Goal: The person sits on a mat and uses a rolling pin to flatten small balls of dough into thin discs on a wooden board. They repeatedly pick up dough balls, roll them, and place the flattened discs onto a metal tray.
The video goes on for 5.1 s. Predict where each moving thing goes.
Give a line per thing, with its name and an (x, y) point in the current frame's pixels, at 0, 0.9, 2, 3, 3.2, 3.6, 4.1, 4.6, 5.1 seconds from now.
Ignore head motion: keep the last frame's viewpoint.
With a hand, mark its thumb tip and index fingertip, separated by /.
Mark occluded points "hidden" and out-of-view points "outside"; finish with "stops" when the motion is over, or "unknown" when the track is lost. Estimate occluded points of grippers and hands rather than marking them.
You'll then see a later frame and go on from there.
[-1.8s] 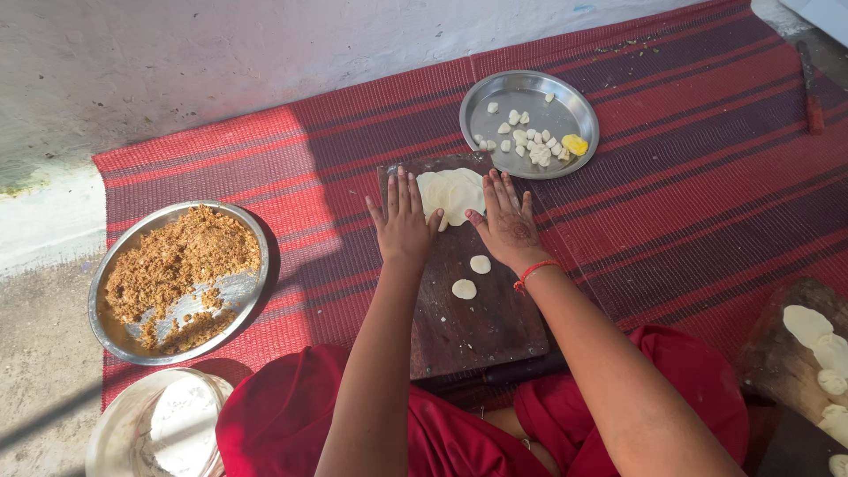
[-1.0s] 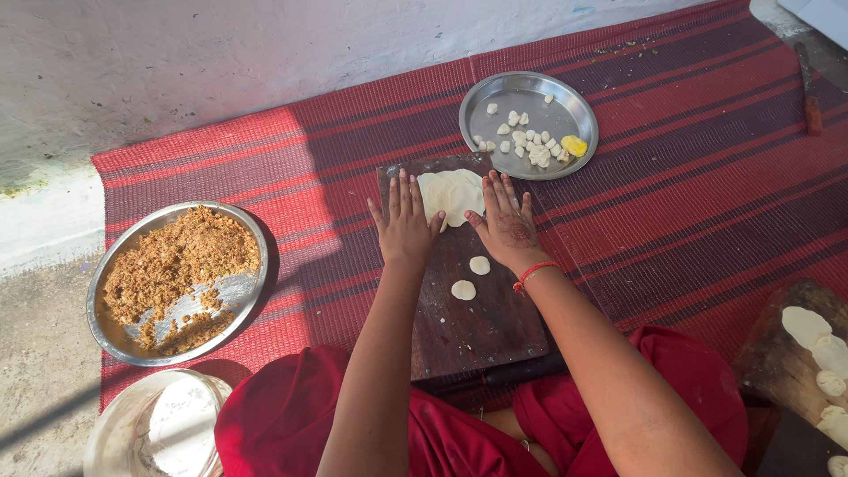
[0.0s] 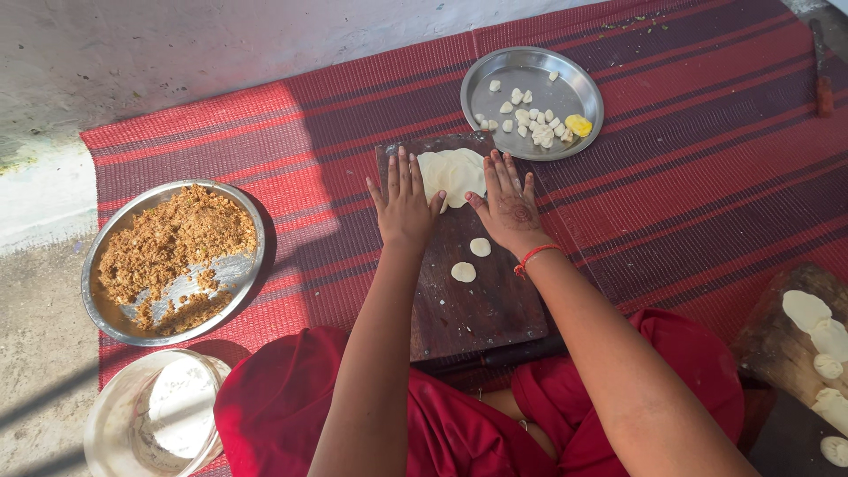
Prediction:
dark rolling pin: (514, 352) (514, 352) (514, 352) (532, 353) (541, 353) (613, 305) (507, 251) (412, 222) (399, 230)
left hand: (444, 191)/(410, 156) (459, 125)/(485, 128) (498, 123)/(500, 71) (364, 158)/(408, 163) (372, 155)/(413, 162) (387, 241)/(385, 259) (400, 270)/(382, 271) (404, 258)/(375, 269) (392, 264)/(369, 278)
right hand: (468, 194)/(490, 157) (473, 104)/(446, 100) (537, 88)/(472, 101) (569, 364)/(561, 333) (575, 358)/(556, 332) (663, 312)/(646, 291) (530, 271)/(546, 252) (489, 242)/(509, 216) (466, 242)/(480, 214)

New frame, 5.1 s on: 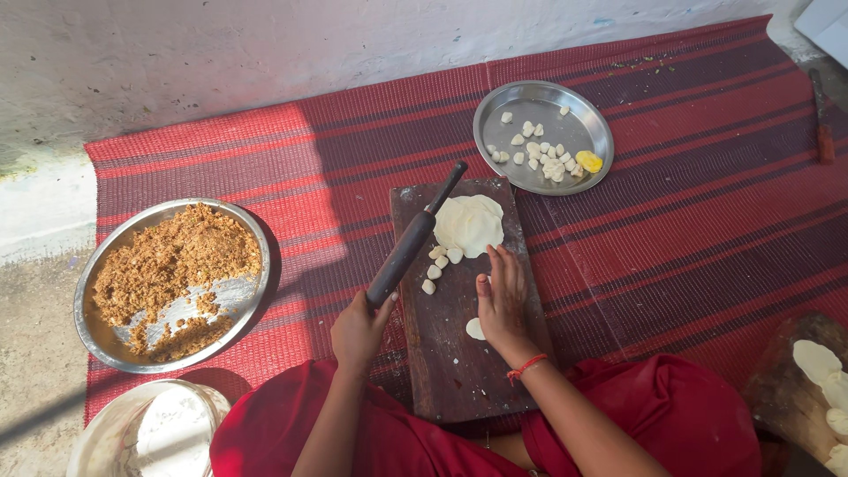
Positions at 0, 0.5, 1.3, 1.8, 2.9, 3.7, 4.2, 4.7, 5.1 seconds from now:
dark rolling pin: (401, 258) (406, 251) (475, 299) (472, 310) (464, 266) (426, 212) (533, 337) (454, 326) (436, 314)
white dough disc: (476, 329) (474, 321) (471, 313) (474, 322) (443, 315) (443, 315) (443, 315) (443, 315) (444, 327)
left hand: (395, 295)/(369, 309) (399, 283)/(376, 302) (432, 274)/(414, 281) (405, 283)/(401, 306) (385, 227)/(354, 270) (347, 199)/(316, 240) (380, 268)/(330, 302) (379, 328)/(360, 362) (368, 310)/(345, 296)
right hand: (473, 277)/(487, 247) (429, 274)/(456, 235) (523, 272)/(528, 258) (509, 258)/(528, 267) (525, 190)/(518, 206) (469, 158)/(477, 188) (544, 194)/(536, 227) (486, 259)/(487, 256) (471, 267)/(469, 248)

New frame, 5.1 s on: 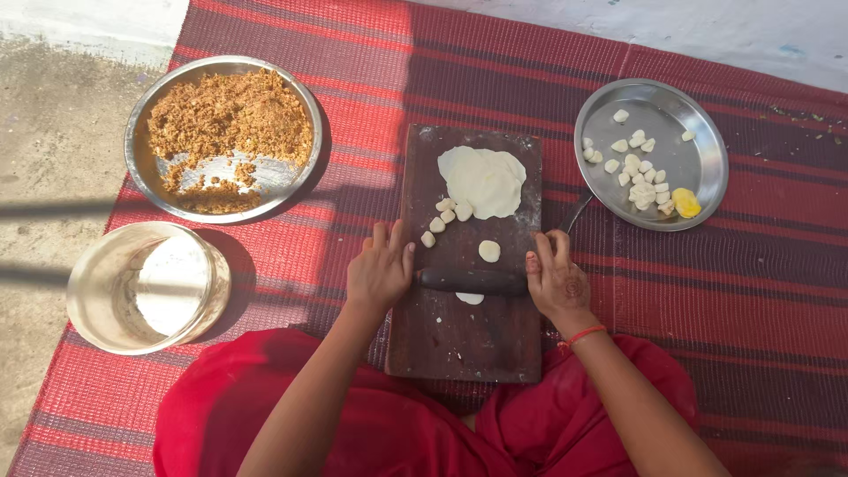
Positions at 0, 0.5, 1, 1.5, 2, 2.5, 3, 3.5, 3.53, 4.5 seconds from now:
dark rolling pin: (472, 281) (485, 306) (487, 301) (502, 321) (509, 350) (510, 348) (492, 285) (487, 278) (487, 285) (494, 331)
white dough disc: (470, 294) (481, 295) (475, 292) (481, 293) (479, 296) (478, 303) (481, 288) (486, 276) (484, 272) (473, 283)
left hand: (411, 245)/(396, 222) (423, 282)/(416, 239) (425, 292)/(410, 250) (449, 315)/(427, 328) (465, 340)/(439, 356) (466, 339)/(440, 354) (432, 253)/(414, 278) (426, 248)/(413, 210) (425, 259)/(413, 219) (445, 318)/(426, 334)
right hand: (530, 254)/(536, 235) (543, 287)/(540, 247) (540, 270)/(535, 231) (549, 290)/(557, 255) (472, 289)/(486, 275) (471, 301)/(482, 292) (542, 266)/(543, 250) (543, 252)/(545, 215) (543, 262)/(543, 224) (466, 290)/(473, 254)

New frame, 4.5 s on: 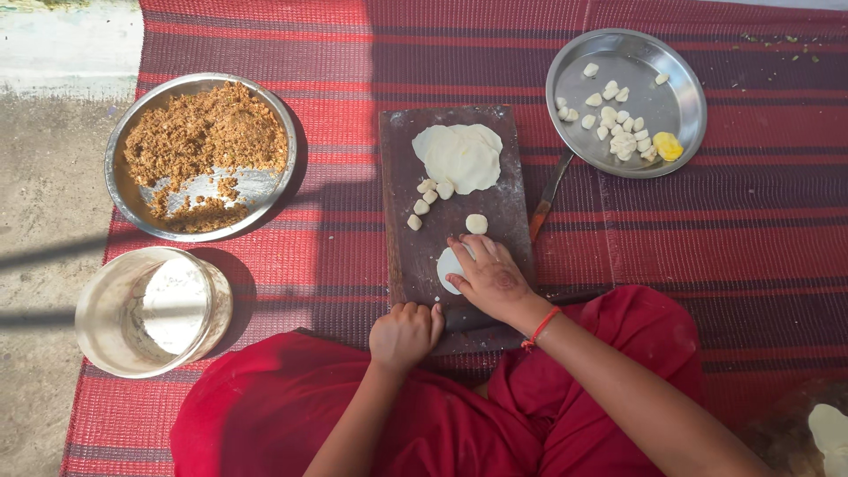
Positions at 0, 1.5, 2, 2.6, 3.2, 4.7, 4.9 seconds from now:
dark rolling pin: (488, 314) (498, 324) (476, 290) (463, 274) (475, 276) (460, 242) (469, 279)
white dough disc: (454, 270) (447, 142) stops
white dough disc: (476, 224) (476, 224) (476, 224) (461, 279) (454, 255) (457, 262) (455, 255)
left hand: (437, 308)/(421, 327) (437, 319)/(421, 335) (415, 290)/(403, 314) (396, 256)/(377, 220) (414, 273)/(395, 274) (390, 236)/(373, 203) (403, 272)/(386, 233)
right hand: (454, 278)/(455, 241) (411, 222)/(446, 182) (499, 276)/(493, 232) (517, 245)/(510, 206) (527, 248)/(520, 212) (514, 205)/(509, 168) (523, 253)/(514, 215)

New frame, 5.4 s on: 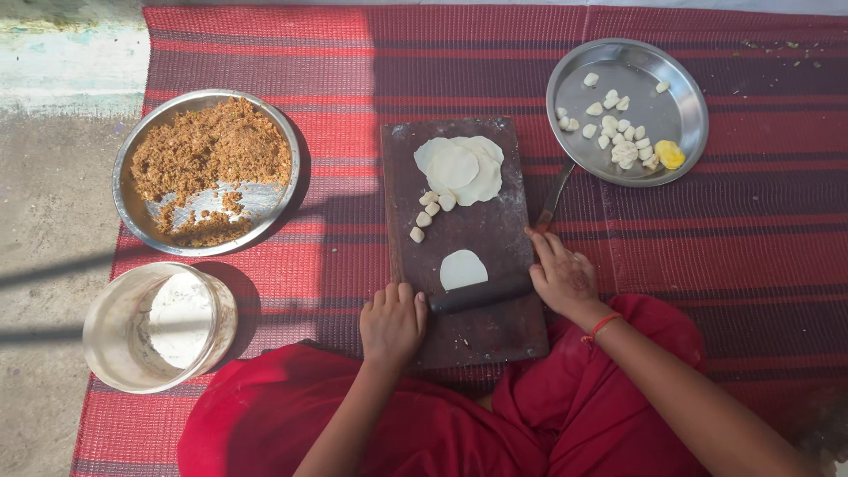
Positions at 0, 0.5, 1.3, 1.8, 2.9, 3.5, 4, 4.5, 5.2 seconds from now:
dark rolling pin: (480, 294) (492, 324) (491, 327) (495, 337) (475, 303) (476, 250) (485, 274) (497, 324) (479, 299)
white dough disc: (462, 272) (462, 283) (452, 173) stops
small white dough piece: (447, 200) (447, 200) (450, 235) hidden (466, 277) (475, 272) (472, 278) stops
left hand: (420, 297)/(406, 305) (430, 315)/(421, 336) (429, 318)/(419, 339) (436, 323)/(420, 341) (417, 292)/(402, 318) (412, 248)/(399, 211) (424, 260)/(408, 228) (438, 320)/(425, 340) (417, 285)/(402, 312)
right hand: (535, 267)/(531, 230) (457, 275)/(469, 264) (444, 244)/(450, 230) (410, 258)/(428, 211) (511, 287)/(524, 273) (524, 215)/(520, 181) (536, 245)/(529, 209) (465, 295)/(467, 255) (505, 274)/(508, 258)

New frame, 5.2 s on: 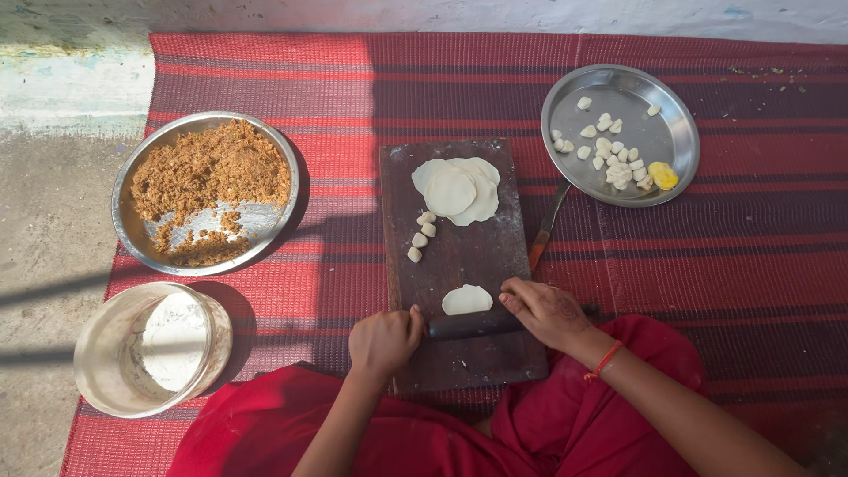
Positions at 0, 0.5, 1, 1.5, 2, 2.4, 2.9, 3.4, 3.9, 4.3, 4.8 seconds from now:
dark rolling pin: (480, 322) (477, 280) (483, 279) (500, 350) (503, 353) (503, 354) (506, 357) (507, 348) (489, 329) (472, 316) (472, 276)
small white dough piece: (466, 302) (474, 305) (469, 305) (466, 309) (464, 326) (457, 186) stops
small white dough piece: (427, 217) (427, 217) (427, 217) (427, 217) (427, 217) (429, 218) (464, 305) (464, 299) (464, 293) (461, 309) (467, 286)
left hand: (417, 307)/(402, 334) (406, 262)/(387, 233) (415, 250)/(396, 211) (439, 347)/(424, 367) (438, 345)/(426, 365) (442, 345)/(429, 363) (440, 346)/(428, 365) (442, 344)/(428, 363) (429, 326)/(415, 352) (406, 307)/(386, 281) (402, 258)/(382, 221)
right hand: (506, 296)/(509, 280) (528, 252)/(524, 218) (535, 237)/(535, 208) (489, 301)/(496, 272) (465, 307)/(468, 301) (449, 228)/(433, 208) (471, 312)/(459, 293) (401, 267)/(420, 219) (515, 246)/(486, 241) (524, 282)/(511, 248) (523, 241)/(513, 203)

